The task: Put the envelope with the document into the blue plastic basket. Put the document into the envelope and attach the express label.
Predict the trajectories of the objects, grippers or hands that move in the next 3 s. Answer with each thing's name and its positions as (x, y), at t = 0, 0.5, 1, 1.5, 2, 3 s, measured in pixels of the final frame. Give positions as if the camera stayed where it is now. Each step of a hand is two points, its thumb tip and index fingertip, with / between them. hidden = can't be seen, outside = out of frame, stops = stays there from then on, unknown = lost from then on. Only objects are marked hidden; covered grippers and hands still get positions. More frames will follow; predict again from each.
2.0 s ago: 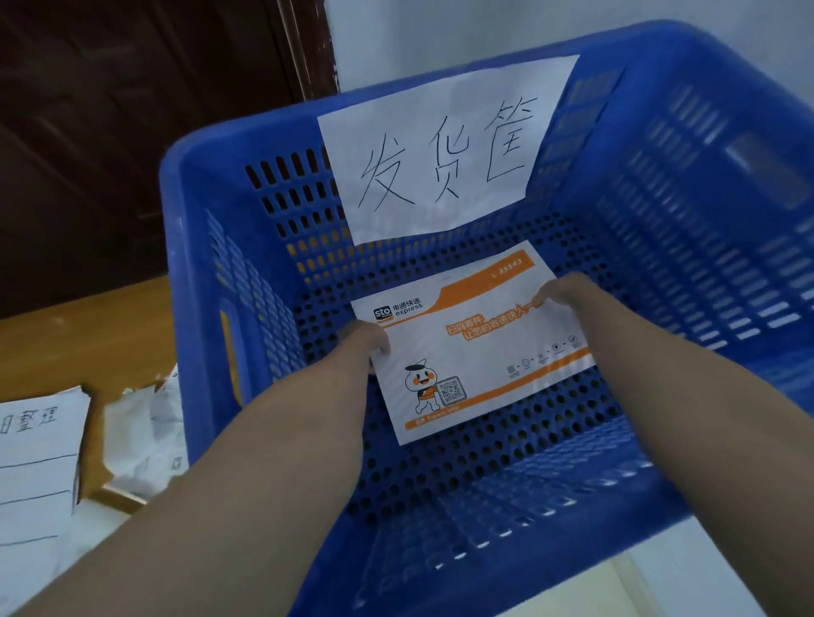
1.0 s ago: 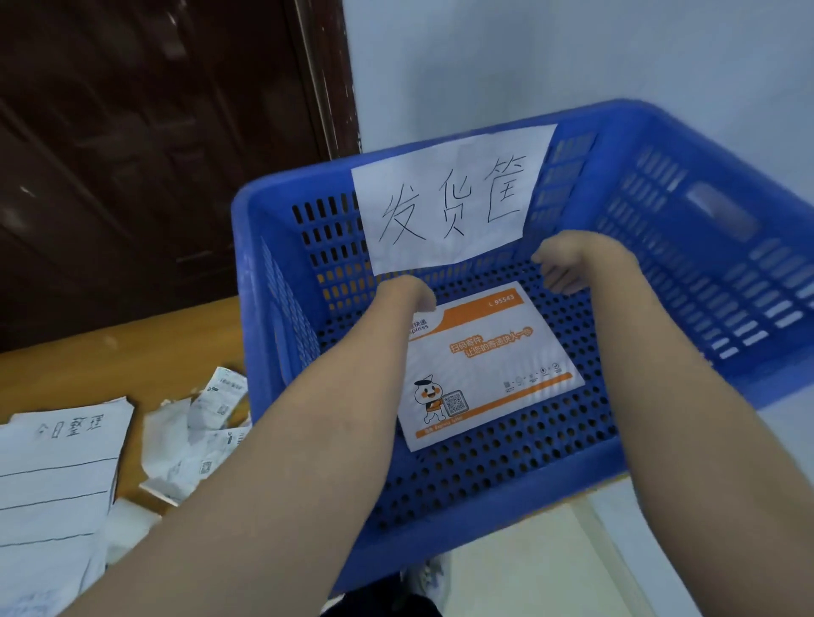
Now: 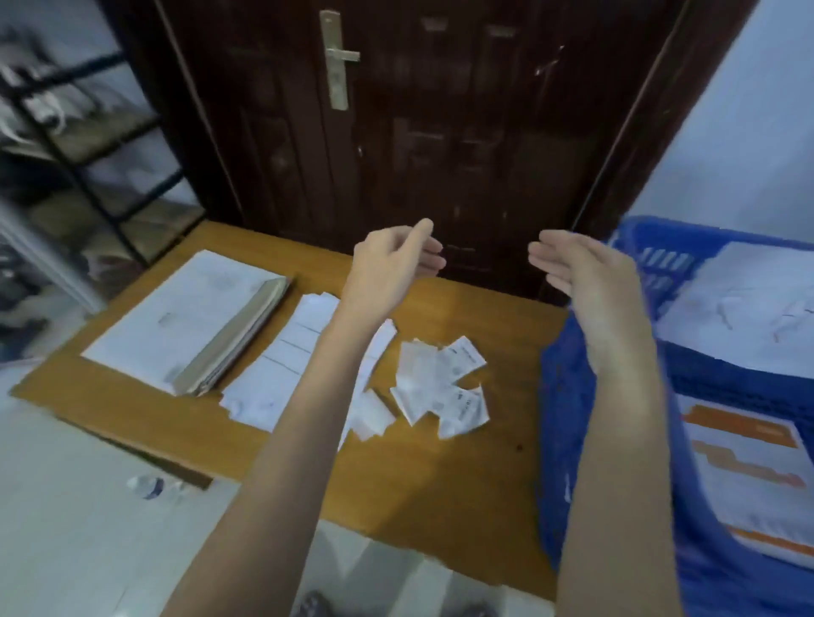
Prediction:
white express envelope with brown-lined flap: (188, 321) (188, 321) (188, 321) (188, 321) (188, 321) (205, 326)
left hand: (423, 221)/(441, 251) (80, 342)/(111, 351) (82, 329)/(101, 332) (112, 299)/(115, 298) (141, 327)/(103, 307) (199, 312)/(194, 274)
right hand: (558, 233)/(537, 230) (231, 299)/(228, 306) (212, 295)/(203, 300) (241, 301)/(233, 302) (227, 332)/(238, 327) (235, 319)/(237, 311)

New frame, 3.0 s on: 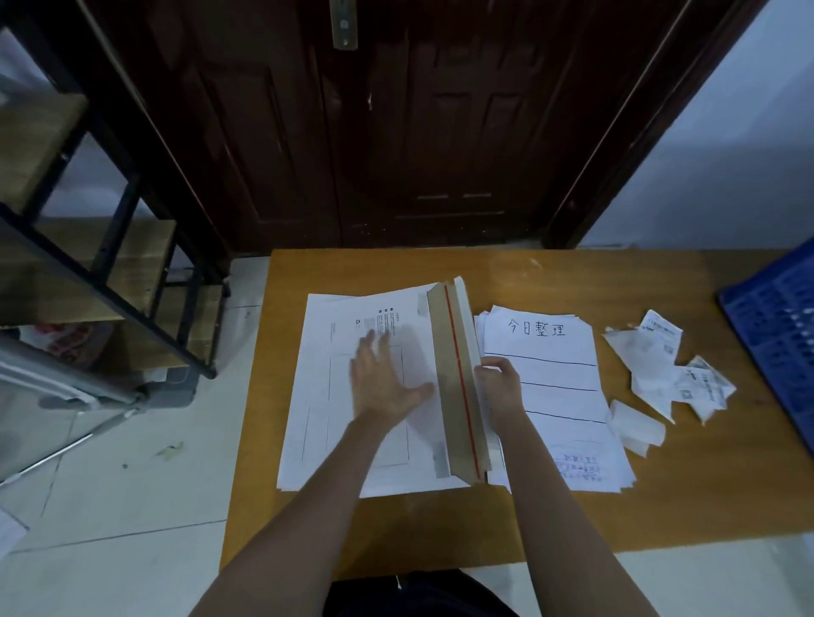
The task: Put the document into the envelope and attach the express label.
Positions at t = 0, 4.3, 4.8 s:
white express envelope with brown-lined flap: (404, 385) (388, 374) (410, 379)
left hand: (432, 379)/(383, 329) (408, 307)/(422, 295) (434, 312)/(448, 305)
right hand: (480, 374)/(475, 363) (395, 386)/(393, 390) (541, 338)/(549, 339)

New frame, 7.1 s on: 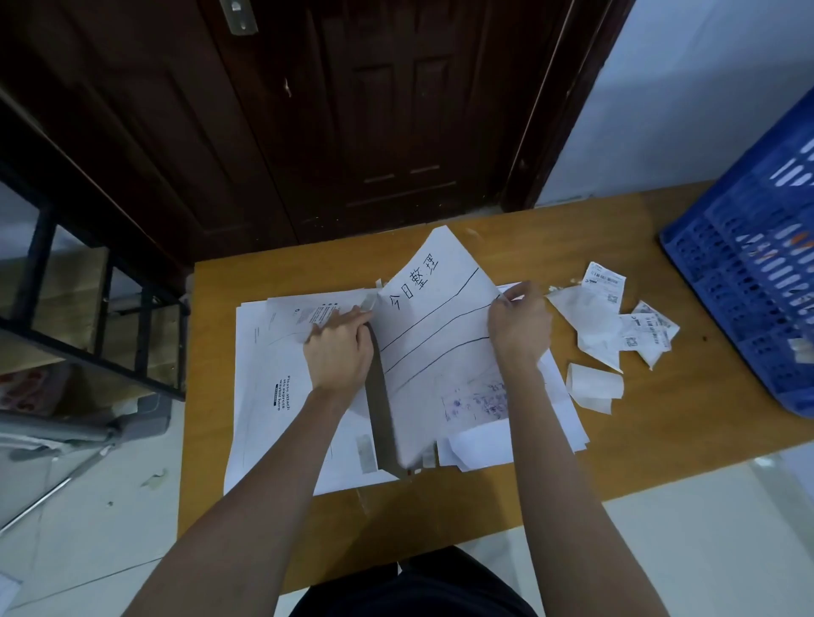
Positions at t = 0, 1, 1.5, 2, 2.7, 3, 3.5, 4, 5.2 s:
white express envelope with brown-lined flap: (328, 392) (326, 394) (324, 393) (335, 394) (364, 391) (362, 391) (365, 392) (372, 383) (394, 427)
handwritten document with three black lines: (443, 350) (428, 367) (427, 372) (416, 362) (403, 361) (403, 356) (395, 359) (400, 372) hidden
left hand: (350, 330)/(367, 317) (341, 323)/(357, 304) (340, 324)/(357, 305) (347, 326)/(362, 299) (365, 329)/(377, 297) (365, 322)/(379, 293) (359, 323)/(374, 294) (355, 317)/(357, 288) (367, 390)/(351, 360)
right hand: (512, 304)/(507, 297) (468, 351)/(471, 335) (452, 371)/(472, 354) (434, 364)/(447, 358) (393, 377)/(399, 380) (393, 375)/(397, 386) (389, 384)/(394, 396) (447, 340)/(445, 331) (429, 371)/(432, 363)

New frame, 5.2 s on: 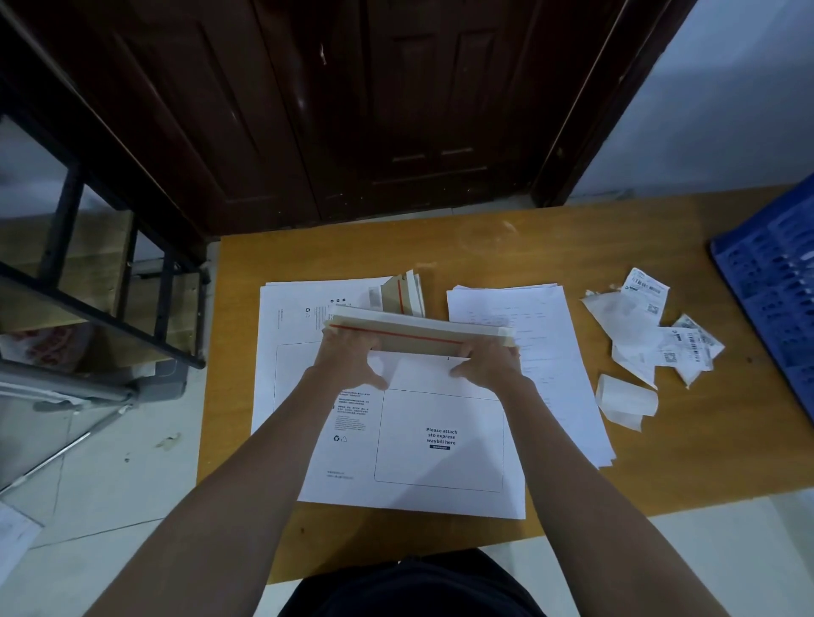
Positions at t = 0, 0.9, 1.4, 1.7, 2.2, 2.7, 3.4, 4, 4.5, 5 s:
white express envelope with brown-lined flap: (415, 424) (414, 428) (413, 429) (418, 430) (419, 431) (418, 429) (421, 435) (423, 434) (420, 438) (416, 440)
left hand: (390, 385)/(375, 352) (390, 372)/(370, 355) (390, 371)/(367, 356) (385, 376)/(358, 362) (374, 372)/(344, 358) (364, 412)/(336, 379) (359, 411)/(341, 368) (355, 416)/(335, 379) (384, 374)/(370, 335) (484, 402)/(495, 372)
right hand: (454, 370)/(458, 361) (463, 367)/(478, 357) (463, 367)/(479, 364) (465, 367)/(475, 362) (469, 366)/(485, 354) (389, 350)/(381, 314) (366, 411)/(347, 376) (359, 399)/(351, 376) (473, 372)/(464, 349) (499, 414)/(506, 369)

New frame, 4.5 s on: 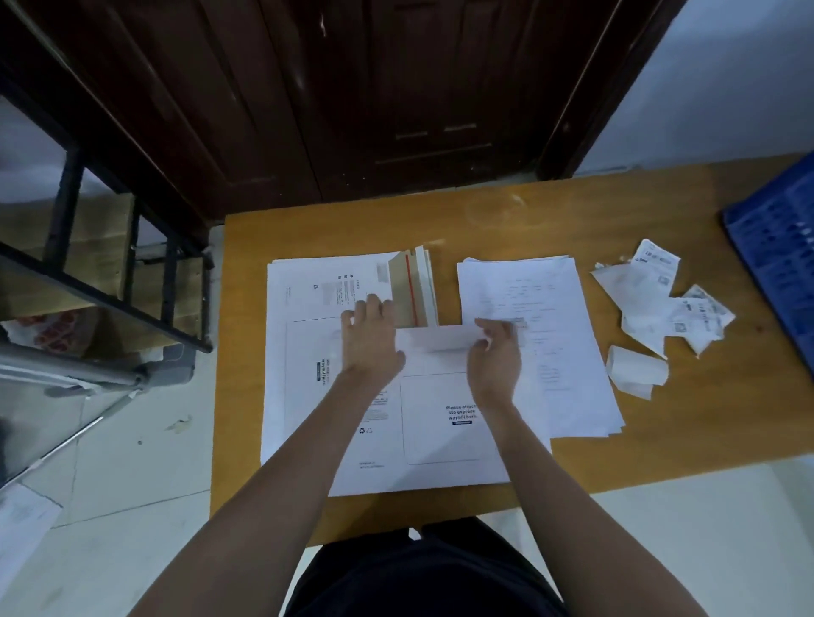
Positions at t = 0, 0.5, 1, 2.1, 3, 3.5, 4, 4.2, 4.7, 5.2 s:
printed express label: (686, 318) (686, 318) (686, 318) (686, 318) (681, 320) (649, 345) (615, 354) (581, 348) (577, 343) (575, 341)
translucent label backing sheet: (635, 293) (635, 293) (635, 293) (643, 296) (607, 277) (602, 287) stops
left hand: (398, 348)/(384, 310) (498, 375)/(508, 346) (489, 375)/(508, 346) (658, 314)/(650, 309) (632, 283)/(618, 304) (603, 349)/(602, 349) (584, 350)/(583, 349) (572, 338)/(572, 339) (569, 340)/(574, 344) (571, 318)/(568, 325)
right hand: (487, 345)/(478, 323) (512, 388)/(520, 343) (507, 382)/(506, 341) (669, 348)/(677, 329) (657, 353)/(661, 334) (615, 343)/(626, 363) (599, 361)/(597, 361) (599, 360)/(595, 360) (584, 340)/(579, 354) (595, 349)/(613, 370)

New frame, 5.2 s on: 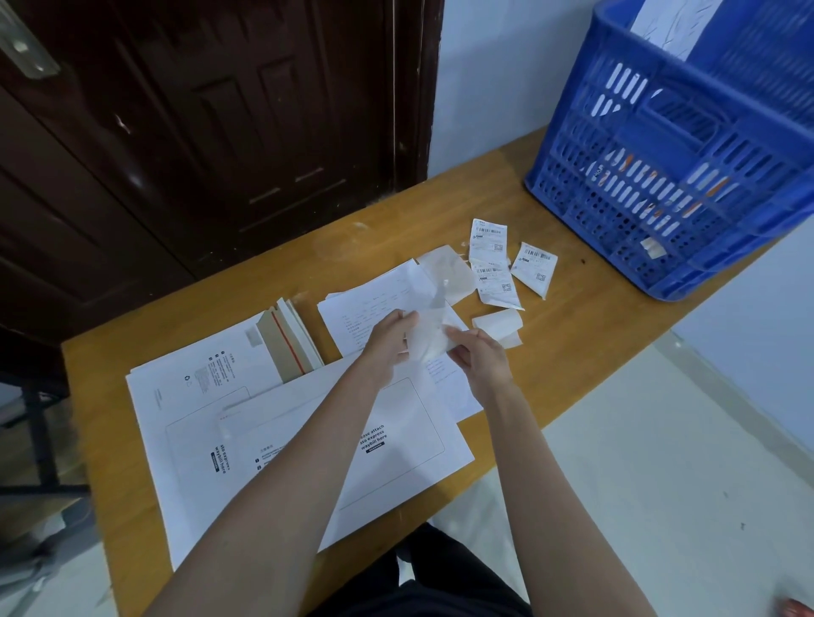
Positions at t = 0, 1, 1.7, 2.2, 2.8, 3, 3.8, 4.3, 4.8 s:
printed express label: (430, 331) (424, 325) (424, 334) (410, 330) (413, 324) (404, 331) (425, 356) (414, 351) (415, 355)
left hand: (418, 313)/(419, 319) (395, 309)/(400, 312) (405, 312)/(408, 315) (395, 298)/(396, 317) (378, 302)/(387, 316) (377, 308)/(384, 319) (413, 326)/(403, 314) (398, 328)/(393, 336) (409, 332)/(415, 330)
right hand: (445, 330)/(463, 342) (440, 326)/(420, 325) (440, 321)/(448, 331) (413, 336)/(414, 335) (414, 340)/(406, 335) (425, 327)/(431, 314) (421, 337)/(423, 333) (425, 338)/(428, 338) (415, 328)/(422, 336)

